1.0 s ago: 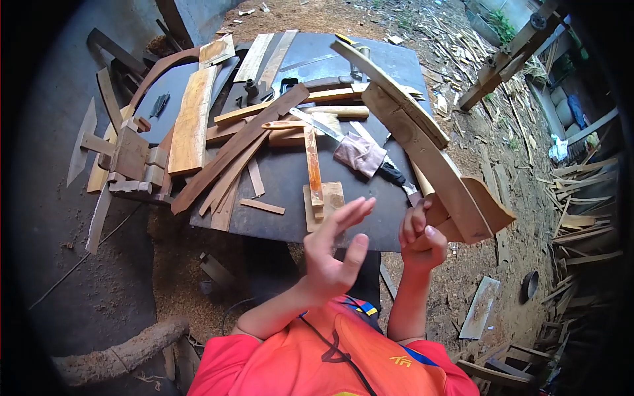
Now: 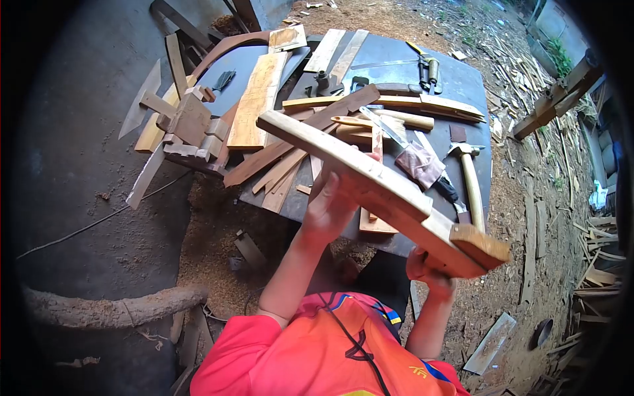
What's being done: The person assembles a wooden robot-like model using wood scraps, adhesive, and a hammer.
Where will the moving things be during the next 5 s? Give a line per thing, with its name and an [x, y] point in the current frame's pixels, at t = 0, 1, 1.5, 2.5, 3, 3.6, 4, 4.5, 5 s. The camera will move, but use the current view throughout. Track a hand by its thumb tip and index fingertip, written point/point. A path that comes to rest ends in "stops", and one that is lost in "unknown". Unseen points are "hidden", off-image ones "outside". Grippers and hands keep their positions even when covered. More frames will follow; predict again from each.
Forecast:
wooden model leg assembly: [391, 200] [386, 204] [397, 196] [359, 201] [356, 202] [352, 203] [356, 205] [354, 204] [348, 197]
left hand: [325, 172]/[352, 142] [323, 162]/[355, 146] [362, 184]/[385, 168] [335, 177]/[369, 173] [330, 182]/[366, 177] [334, 181]/[365, 178] [337, 184]/[361, 182] [346, 188]/[351, 175] [335, 186]/[329, 169]
right hand: [427, 279]/[417, 255] [404, 279]/[403, 257] [399, 264]/[393, 235] [400, 267]/[408, 233] [392, 274]/[408, 243] [400, 269]/[422, 239] [419, 259]/[430, 223] [405, 254]/[404, 230] [391, 251]/[384, 232]

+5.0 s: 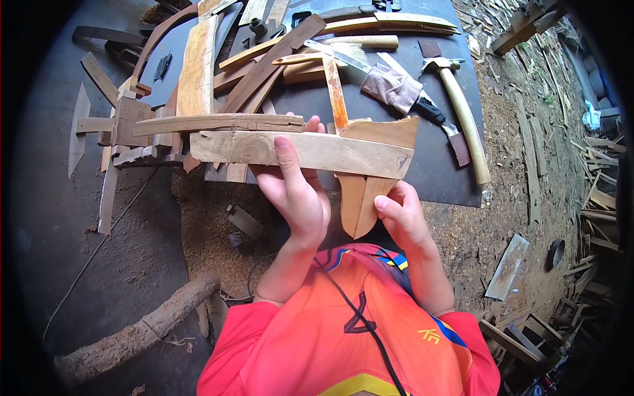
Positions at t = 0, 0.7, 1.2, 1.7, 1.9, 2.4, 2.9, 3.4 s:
wooden model leg assembly: [302, 147] [333, 132] [415, 118] [435, 111] [435, 106] [452, 94] [436, 26] [410, 20]
left hand: [275, 139]/[269, 120] [333, 141]/[338, 118] [307, 185]/[329, 194] [279, 267]/[292, 276] [284, 270]/[298, 276] [284, 274]/[298, 281] [261, 251]/[267, 253] [250, 229]/[255, 224]
right hand: [373, 199]/[363, 175] [420, 188]/[390, 188] [458, 194]/[433, 178] [469, 185]/[447, 165] [471, 182]/[449, 162] [476, 163]/[461, 140] [447, 57]/[457, 43] [423, 48]/[422, 14]

